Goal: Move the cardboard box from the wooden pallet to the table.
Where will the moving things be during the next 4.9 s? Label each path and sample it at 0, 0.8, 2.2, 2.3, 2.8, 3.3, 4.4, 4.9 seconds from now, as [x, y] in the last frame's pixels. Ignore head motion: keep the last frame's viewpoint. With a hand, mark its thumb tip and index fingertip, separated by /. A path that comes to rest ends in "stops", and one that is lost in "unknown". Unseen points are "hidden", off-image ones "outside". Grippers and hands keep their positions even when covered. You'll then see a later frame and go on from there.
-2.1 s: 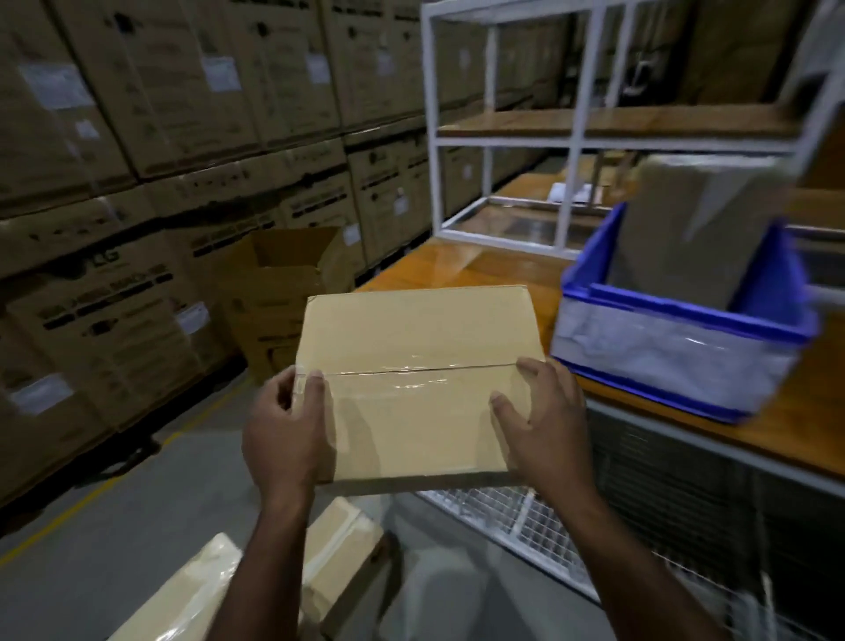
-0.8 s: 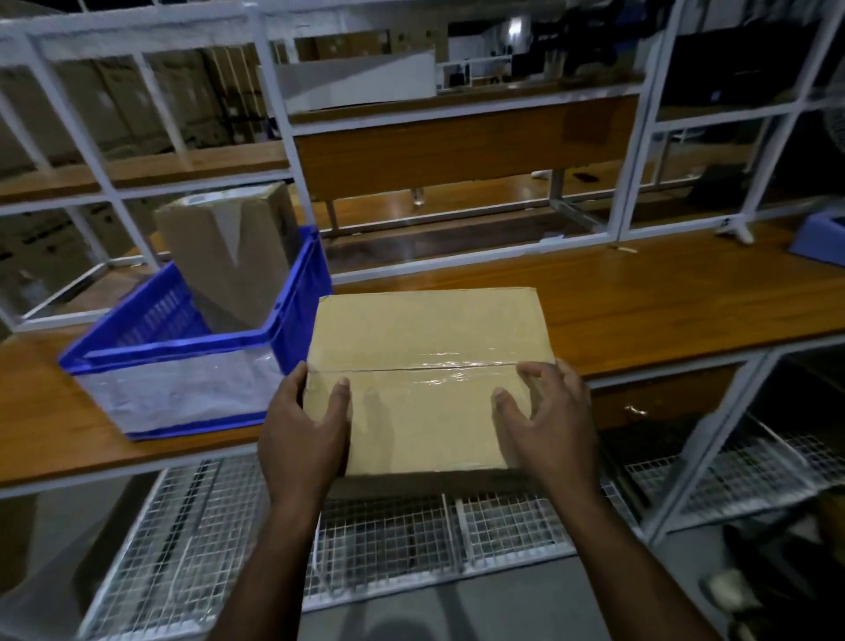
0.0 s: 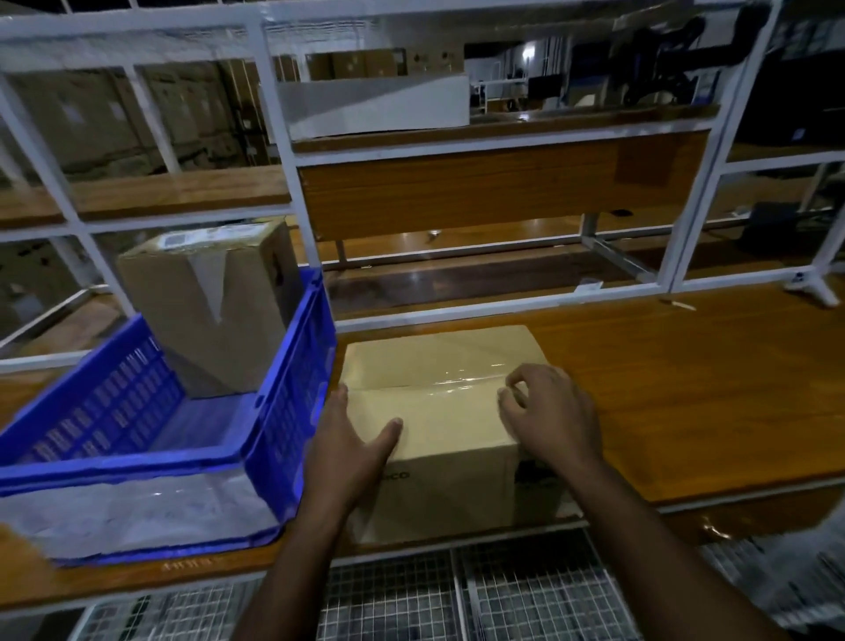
brown cardboard box with clear tape: [452, 430] [460, 418] [460, 418] [459, 418] [448, 365] [450, 379] stops
left hand: [398, 418]/[343, 382] [443, 394]/[434, 389] [411, 374]/[363, 348] [406, 373]/[342, 350] [405, 356]/[329, 313] [389, 341]/[345, 321] [427, 330]/[409, 305] [409, 312]/[383, 321]
right hand: [501, 389]/[505, 380] [446, 373]/[453, 379] [466, 360]/[490, 341] [473, 356]/[509, 338] [491, 319]/[547, 282] [505, 320]/[549, 299] [440, 319]/[446, 328] [458, 304]/[469, 296]

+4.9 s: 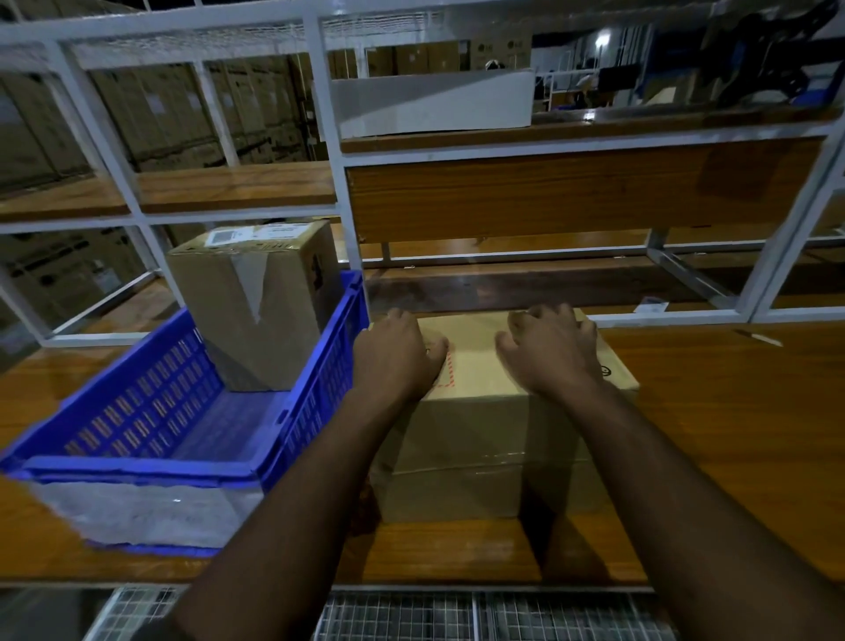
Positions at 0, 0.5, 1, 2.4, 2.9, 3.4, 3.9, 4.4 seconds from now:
brown cardboard box with clear tape: [491, 412] [492, 413] [481, 407] [482, 427] [482, 427] [482, 427] [477, 429] [466, 406]
left hand: [445, 334]/[417, 341] [436, 335]/[372, 309] [422, 368]/[352, 313] [450, 392]/[441, 389] [461, 385]/[444, 356] [439, 375]/[397, 343] [420, 386]/[376, 362] [371, 363]/[337, 378]
right hand: [500, 330]/[514, 320] [518, 324]/[551, 297] [555, 329]/[577, 319] [497, 382]/[505, 376] [474, 375]/[485, 363] [512, 366]/[527, 351] [522, 370]/[574, 338] [543, 359]/[592, 333]

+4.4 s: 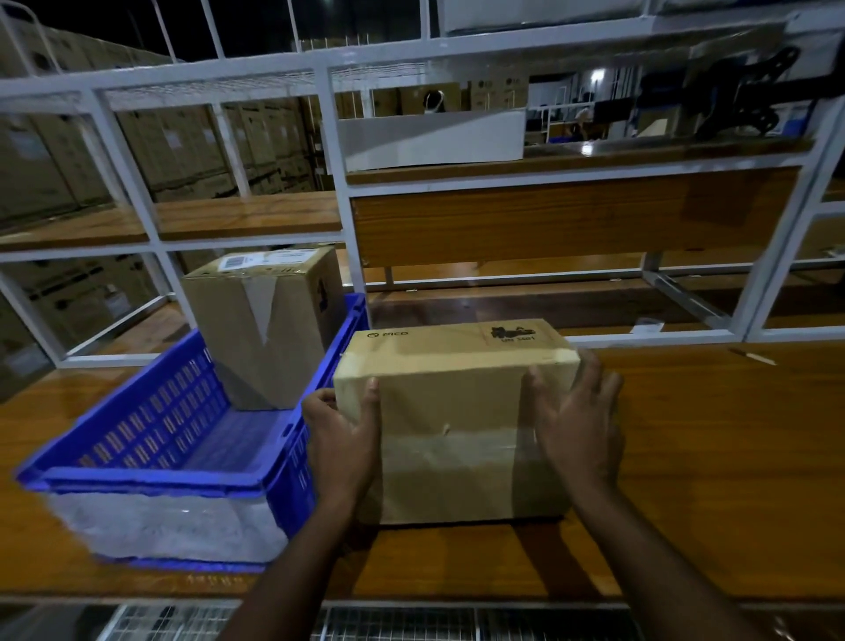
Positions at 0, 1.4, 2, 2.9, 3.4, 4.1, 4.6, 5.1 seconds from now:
brown cardboard box with clear tape: [462, 420] [464, 420] [464, 420] [472, 392] stops
left hand: [372, 378]/[340, 393] [437, 366]/[427, 334] [402, 363]/[393, 342] [367, 374]/[354, 376] [365, 368]/[392, 374] [427, 354]/[409, 330] [424, 359]/[400, 327] [422, 481]/[403, 452]
right hand: [533, 374]/[581, 351] [449, 359]/[455, 341] [491, 344]/[499, 349] [531, 316]/[551, 308] [393, 367]/[404, 322] [439, 359]/[471, 324] [455, 357]/[486, 318] [503, 462]/[537, 436]

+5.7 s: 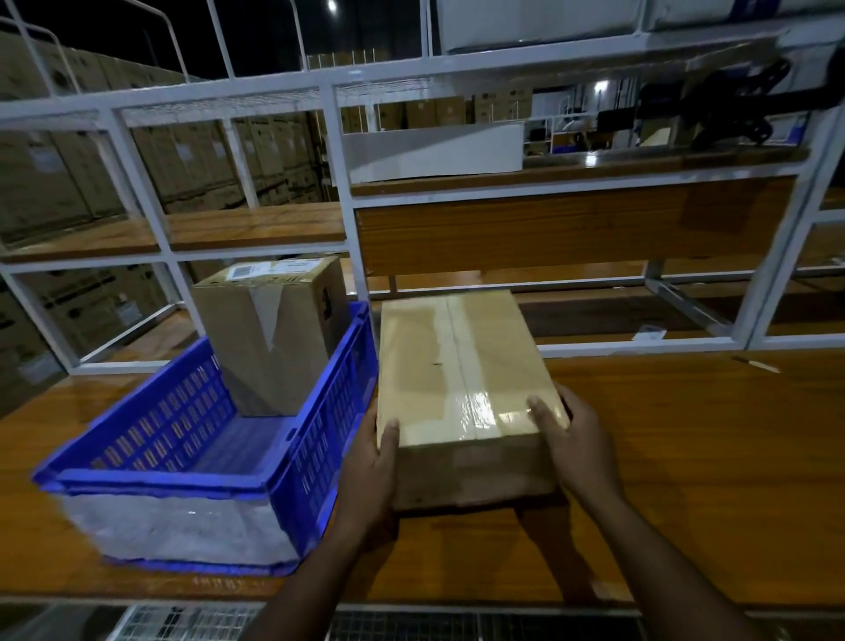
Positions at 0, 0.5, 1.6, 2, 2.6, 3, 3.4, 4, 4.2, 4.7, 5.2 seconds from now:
brown cardboard box with clear tape: [465, 399] [478, 428] [487, 413] [487, 413] [505, 397] [536, 381] [555, 370] [466, 413] [460, 408] [440, 371] [433, 362]
left hand: [395, 416]/[387, 396] [419, 403]/[383, 371] [476, 393]/[454, 324] [474, 392]/[451, 326] [382, 416]/[368, 429] [456, 429]/[454, 437] [472, 391]/[453, 374] [430, 409]/[381, 366] [441, 432]/[436, 378] [422, 415]/[424, 358] [415, 399]/[414, 345]
right hand: [532, 396]/[538, 387] [522, 378]/[555, 349] [464, 348]/[470, 338] [457, 361]/[469, 344] [485, 335]/[506, 302] [574, 313]/[595, 296] [664, 339]/[666, 350] [529, 388]/[548, 364] [492, 417]/[499, 397] [462, 379]/[469, 358] [450, 364]/[461, 342]

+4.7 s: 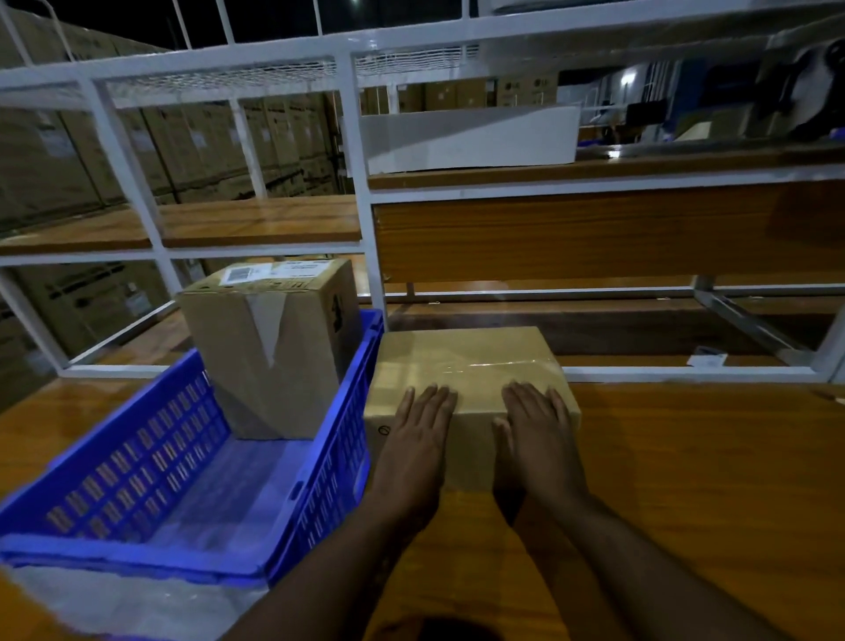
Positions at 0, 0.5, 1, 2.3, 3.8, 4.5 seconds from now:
left hand: [446, 458]/[453, 391] [437, 435]/[439, 371] [445, 400]/[435, 355] outside/[178, 631] unknown
right hand: [498, 418]/[505, 390] [483, 398]/[495, 370] [505, 370]/[504, 351] outside/[232, 583] outside unknown

